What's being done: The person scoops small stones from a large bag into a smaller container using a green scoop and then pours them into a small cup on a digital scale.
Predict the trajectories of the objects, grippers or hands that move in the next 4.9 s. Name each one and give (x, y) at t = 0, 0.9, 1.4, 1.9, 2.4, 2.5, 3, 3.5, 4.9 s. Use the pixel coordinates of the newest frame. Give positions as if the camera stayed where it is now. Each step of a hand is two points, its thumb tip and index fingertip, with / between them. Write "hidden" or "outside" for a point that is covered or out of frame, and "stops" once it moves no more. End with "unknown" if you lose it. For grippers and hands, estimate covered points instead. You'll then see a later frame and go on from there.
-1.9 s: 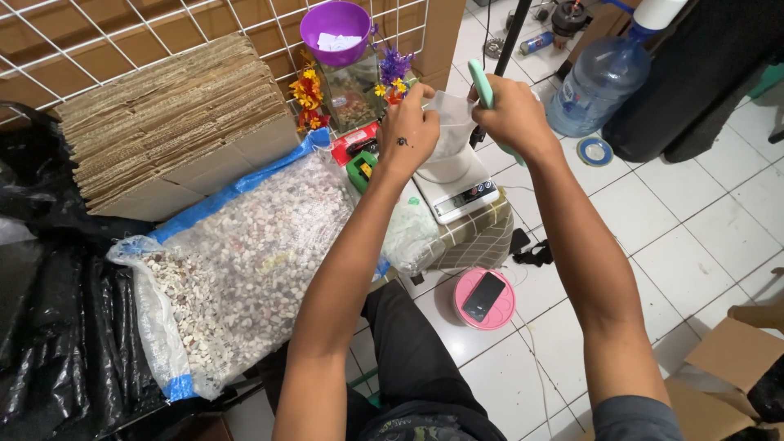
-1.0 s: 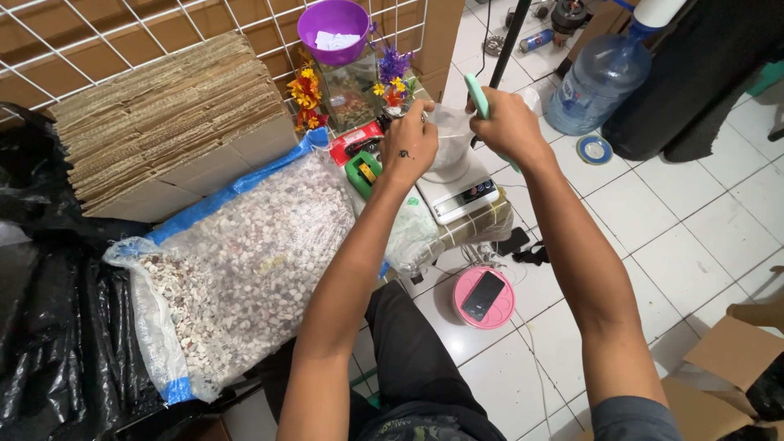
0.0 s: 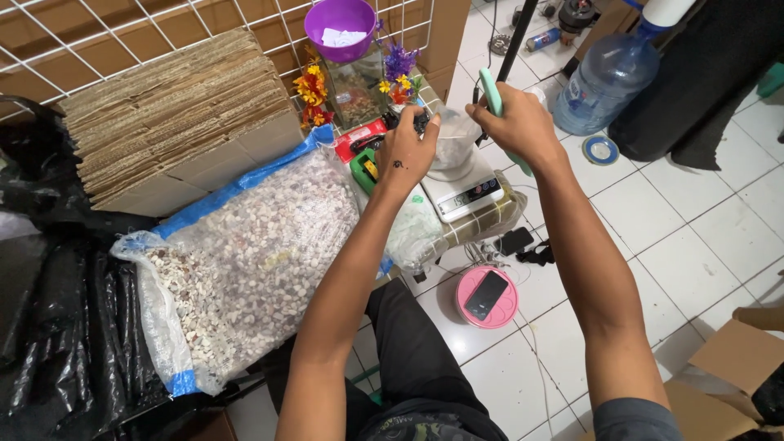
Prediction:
mint green plastic scoop: (505, 124) (467, 115) (474, 120) (470, 123) (475, 124) (474, 124) (484, 120) (499, 115) (486, 124)
left hand: (437, 119)/(426, 115) (437, 141)/(440, 120) (433, 126)/(433, 133) (427, 121)/(433, 134) (425, 125)/(433, 139) (424, 125)/(433, 140) (425, 126)/(434, 139) (424, 126)/(430, 130) (432, 132)/(438, 145)
right hand: (473, 112)/(480, 109) (455, 97)/(453, 98) (470, 96)/(473, 102) (465, 100)/(469, 107) (476, 100)/(478, 105) (475, 100)/(477, 106) (492, 94)/(488, 105) (513, 91)/(506, 103) (497, 99)/(492, 109)

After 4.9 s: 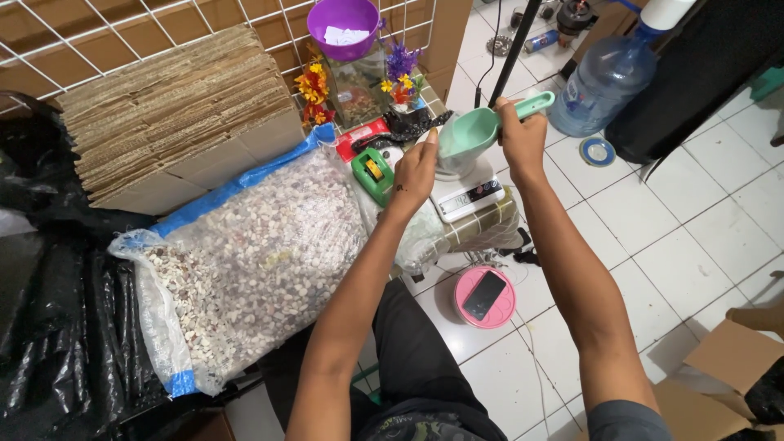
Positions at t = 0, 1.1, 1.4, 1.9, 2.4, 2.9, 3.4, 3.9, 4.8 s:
mint green plastic scoop: (489, 125) (487, 126) (483, 128) (482, 129) (484, 129) (488, 128) (499, 121) (526, 109) (429, 137)
left hand: (435, 132)/(440, 146) (438, 135)/(441, 149) (437, 136)/(440, 151) (430, 136)/(433, 146) (425, 140)/(431, 144) (427, 146)/(427, 142) (438, 147)/(434, 143) (438, 143)/(431, 134) (337, 213)/(335, 197)
right hand: (500, 100)/(495, 111) (493, 100)/(489, 110) (488, 101)/(485, 110) (486, 105)/(481, 115) (490, 105)/(485, 115) (492, 105)/(493, 117) (514, 100)/(510, 109) (547, 89)/(537, 101) (441, 109)/(437, 122)

